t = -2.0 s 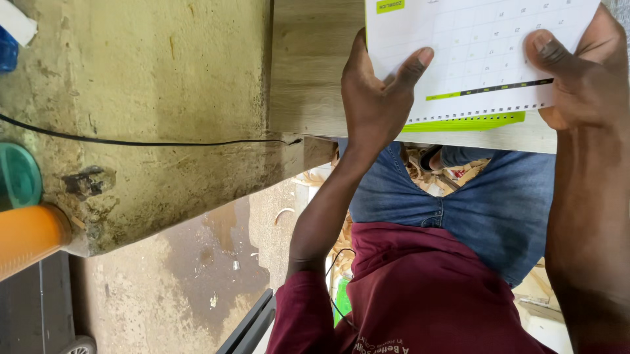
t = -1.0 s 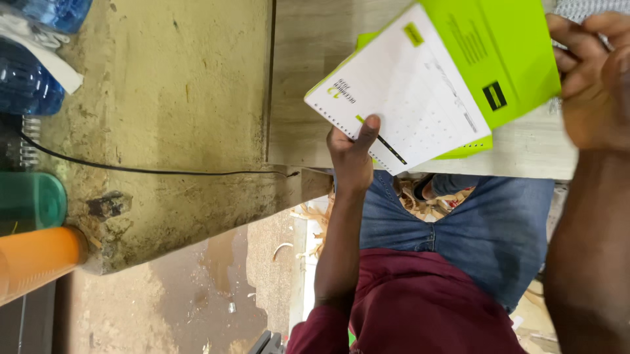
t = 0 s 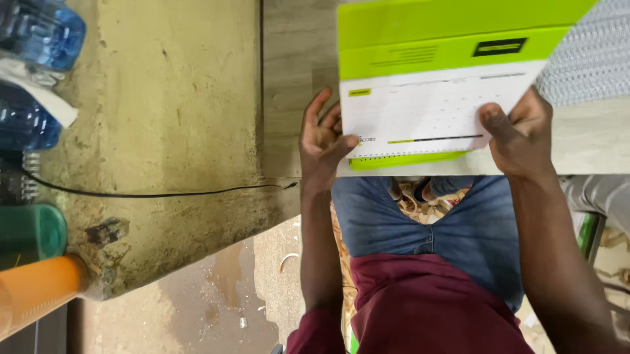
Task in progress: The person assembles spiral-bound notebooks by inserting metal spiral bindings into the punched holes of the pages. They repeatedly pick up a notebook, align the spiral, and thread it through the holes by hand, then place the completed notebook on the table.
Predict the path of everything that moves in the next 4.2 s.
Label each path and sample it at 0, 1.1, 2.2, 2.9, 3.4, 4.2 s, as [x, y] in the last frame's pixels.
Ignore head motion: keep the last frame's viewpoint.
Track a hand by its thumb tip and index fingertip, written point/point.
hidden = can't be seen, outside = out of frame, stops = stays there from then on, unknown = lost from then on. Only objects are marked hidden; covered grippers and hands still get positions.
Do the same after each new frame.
desk calendar with white pages and green stand: [443, 71] [431, 85] [368, 132] [380, 123] [384, 121] [390, 123]
white wire spiral binding: hidden hidden hidden hidden [562, 122] [430, 210]
left hand: [355, 140]/[326, 91] [384, 107]/[366, 80] [348, 192]/[349, 182] [352, 182]/[354, 175] [353, 180]/[357, 171] [356, 179]/[362, 173]
right hand: [489, 110]/[518, 126] [482, 75]/[482, 49] [601, 105]/[606, 105] [580, 127]/[593, 104] [554, 130]/[568, 122] [389, 204]/[392, 198]

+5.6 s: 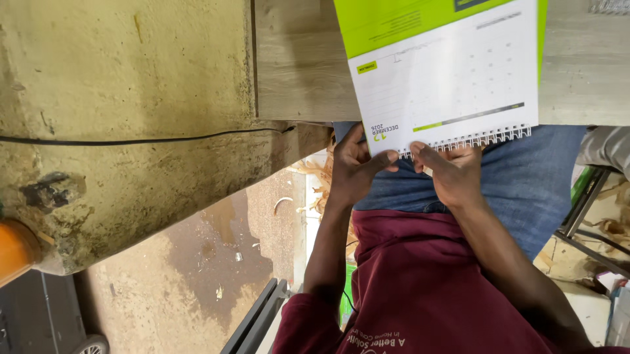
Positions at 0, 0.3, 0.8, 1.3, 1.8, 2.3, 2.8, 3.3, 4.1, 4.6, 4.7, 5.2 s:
desk calendar with white pages and green stand: [440, 61] [448, 56] [447, 61] [439, 50] [439, 48] [432, 52] [429, 50] [429, 50] [431, 53] [431, 50] [429, 51] [437, 47]
white wire spiral binding: [458, 144] [462, 141] [465, 139] [457, 133] [456, 132] [452, 134] [456, 134] [456, 134] [451, 132] [454, 133] stops
left hand: [396, 154]/[384, 121] [410, 147]/[391, 117] [416, 145]/[392, 120] [423, 140]/[422, 153] [453, 130]/[448, 160] [465, 121]/[460, 149] [486, 112]/[467, 154] [484, 119]/[462, 159] [429, 134]/[428, 138] [402, 142]/[398, 138] [396, 140]/[400, 138] [392, 144]/[401, 152]
right hand: [416, 147]/[423, 167] [432, 145]/[430, 154] [448, 140]/[453, 156] [447, 127]/[452, 154] [456, 121]/[455, 141] [467, 123]/[472, 136] [489, 119]/[485, 124] [503, 104]/[495, 137] [495, 111]/[491, 109] [498, 104]/[494, 108] [496, 107]/[494, 111] [501, 102]/[498, 109]

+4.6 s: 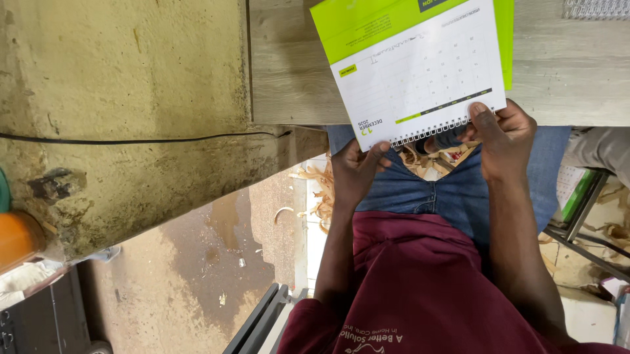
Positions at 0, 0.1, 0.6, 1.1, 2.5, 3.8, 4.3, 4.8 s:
desk calendar with white pages and green stand: [411, 56] [408, 57] [415, 53] [429, 53] [423, 71] outside outside outside
white wire spiral binding: [430, 133] [430, 133] [434, 129] [460, 123] [431, 147] hidden outside outside
left hand: [385, 143]/[383, 139] [379, 140]/[384, 139] [375, 144]/[385, 153] [395, 144]/[399, 151] [408, 149]/[384, 129] outside outside [374, 87]/[383, 92]
right hand: [475, 106]/[474, 110] [474, 108]/[473, 113] [478, 104]/[477, 111] [417, 150]/[417, 158] [439, 136]/[440, 164] [610, 112]/[598, 120] outside outside

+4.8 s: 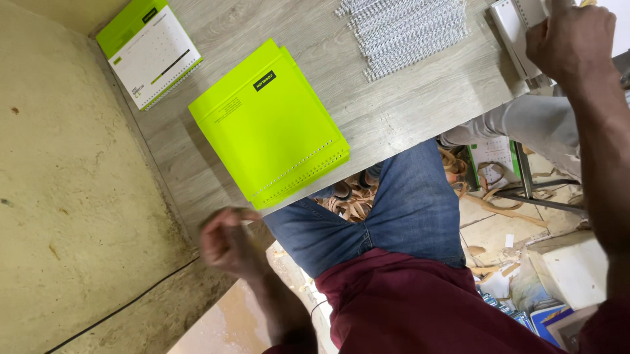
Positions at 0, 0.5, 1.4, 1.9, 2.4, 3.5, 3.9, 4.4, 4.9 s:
set of white punched calendar pages: [591, 25] [429, 133] [318, 191] [274, 215] [267, 174] [253, 168] [248, 184] [230, 182] [243, 198]
lime green calendar stand card: [266, 123] [266, 123] [274, 151] [272, 144] [290, 105] [226, 114] [232, 119] [288, 96] [296, 115]
left hand: [230, 212]/[235, 215] [387, 134]/[404, 108] [288, 229]/[293, 224] [283, 236]/[283, 229] [237, 196]/[220, 180] [243, 192]/[219, 176] [231, 200]/[221, 181] [232, 208]/[223, 193] [234, 213]/[218, 196]
right hand: [552, 22]/outside [460, 160]/[461, 150] unknown

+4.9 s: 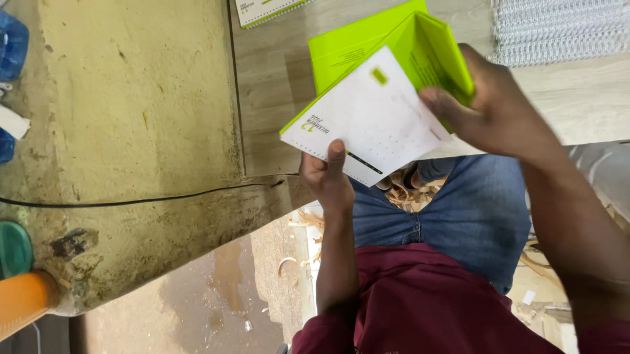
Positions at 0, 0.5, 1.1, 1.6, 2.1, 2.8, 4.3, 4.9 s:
set of white punched calendar pages: [366, 120] [401, 109] [394, 87] [401, 80] [404, 87] [369, 125] [379, 131] [383, 131]
lime green calendar stand card: [428, 64] [404, 47] [394, 52] [303, 69] [305, 77] [348, 75] [359, 88] [362, 90]
white wire spiral binding: hidden hidden hidden hidden hidden [546, 87] [448, 190] [405, 206]
left hand: [335, 139]/[318, 120] [335, 136]/[317, 108] [351, 112]/[339, 97] [356, 109]/[336, 83] [357, 117]/[339, 89] [335, 171]/[335, 160] [344, 179]/[346, 166] [346, 179]/[351, 170]
right hand: [439, 96]/[443, 60] [449, 101]/[481, 115] [429, 86]/[454, 100] [453, 65]/[455, 24] [448, 71]/[453, 30] [524, 101]/[533, 84] [451, 185]/[443, 191] [358, 202]/[354, 196]

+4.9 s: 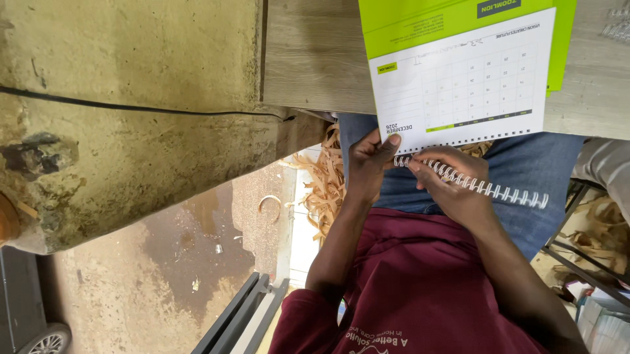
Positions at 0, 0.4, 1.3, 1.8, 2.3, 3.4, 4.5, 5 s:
set of white punched calendar pages: [461, 84] [463, 84] [466, 82] [459, 84] [452, 82] [447, 79] [449, 76] [466, 70]
lime green calendar stand card: [453, 22] [454, 22] [458, 20] [457, 11] outside [450, 0] [446, 6] [451, 3]
white wire spiral binding: [471, 183] [446, 184] [469, 144] [462, 143] [453, 144] [445, 140] [453, 135] [479, 130]
left hand: [396, 135]/[399, 125] [396, 137]/[400, 126] [407, 150]/[398, 127] [422, 148]/[416, 148] [451, 129]/[445, 142] [481, 129]/[456, 163] [431, 140]/[423, 136] [422, 132]/[421, 145]
right hand: [410, 167]/[408, 158] [404, 153]/[410, 149] [419, 148]/[432, 165] [437, 138]/[440, 161] [449, 134]/[448, 152] [500, 124]/[493, 132] [491, 122]/[484, 134] [459, 142]/[457, 141]

